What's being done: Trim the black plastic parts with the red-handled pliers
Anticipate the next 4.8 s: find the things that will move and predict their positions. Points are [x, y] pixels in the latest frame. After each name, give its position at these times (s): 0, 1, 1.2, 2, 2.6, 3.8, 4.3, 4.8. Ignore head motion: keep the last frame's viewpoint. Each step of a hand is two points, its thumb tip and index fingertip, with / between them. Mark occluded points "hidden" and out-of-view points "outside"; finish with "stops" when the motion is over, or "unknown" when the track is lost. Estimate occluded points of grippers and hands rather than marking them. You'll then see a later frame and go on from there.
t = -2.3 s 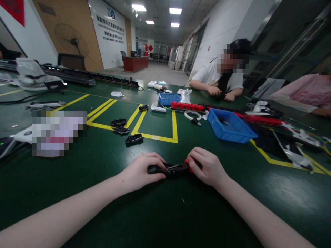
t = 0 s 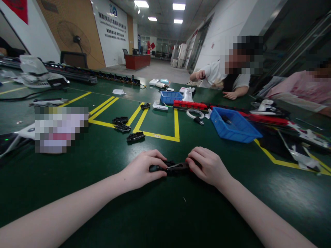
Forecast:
right hand: [188, 159]/[189, 161] [182, 170]/[187, 161] stops

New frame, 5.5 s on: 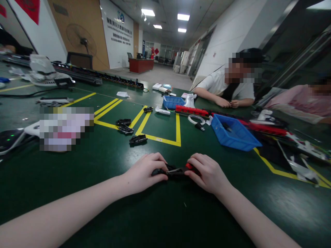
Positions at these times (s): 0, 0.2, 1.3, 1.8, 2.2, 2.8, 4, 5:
red-handled pliers: [188, 170] [188, 169] [189, 171] [191, 181] [193, 183] [194, 185] [196, 183] [194, 180]
left hand: [167, 177]/[168, 175] [166, 176]/[168, 175] [165, 170]/[166, 169] [165, 174]/[166, 172] [166, 175]/[167, 172] [169, 180]/[166, 172] stops
right hand: [185, 170]/[189, 166] [186, 167]/[189, 167] [190, 177]/[190, 159] [193, 189]/[194, 169] [199, 191]/[195, 171] [201, 193]/[197, 173] [201, 191]/[200, 172] [198, 186]/[197, 170]

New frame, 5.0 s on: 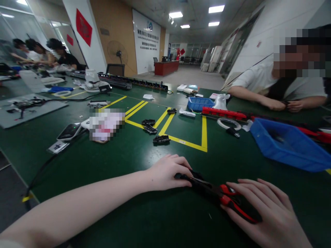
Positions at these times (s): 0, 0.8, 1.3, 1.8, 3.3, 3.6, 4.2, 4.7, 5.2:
right hand: [228, 202]/[228, 184] [230, 207]/[228, 185] [231, 207]/[230, 186] [229, 208]/[228, 188] [231, 210]/[229, 190] [231, 207]/[229, 186] stops

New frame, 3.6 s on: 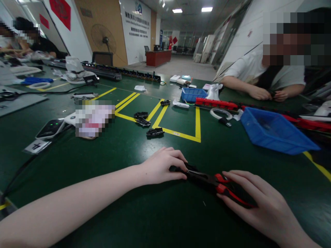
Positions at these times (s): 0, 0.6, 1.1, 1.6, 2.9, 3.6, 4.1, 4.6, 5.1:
right hand: [224, 192]/[223, 174] [223, 191]/[223, 174] [226, 191]/[225, 174] [224, 192]/[223, 175] [226, 191]/[225, 172] [227, 192]/[227, 173] [226, 194]/[224, 174] [224, 198]/[221, 178] [222, 197]/[217, 177]

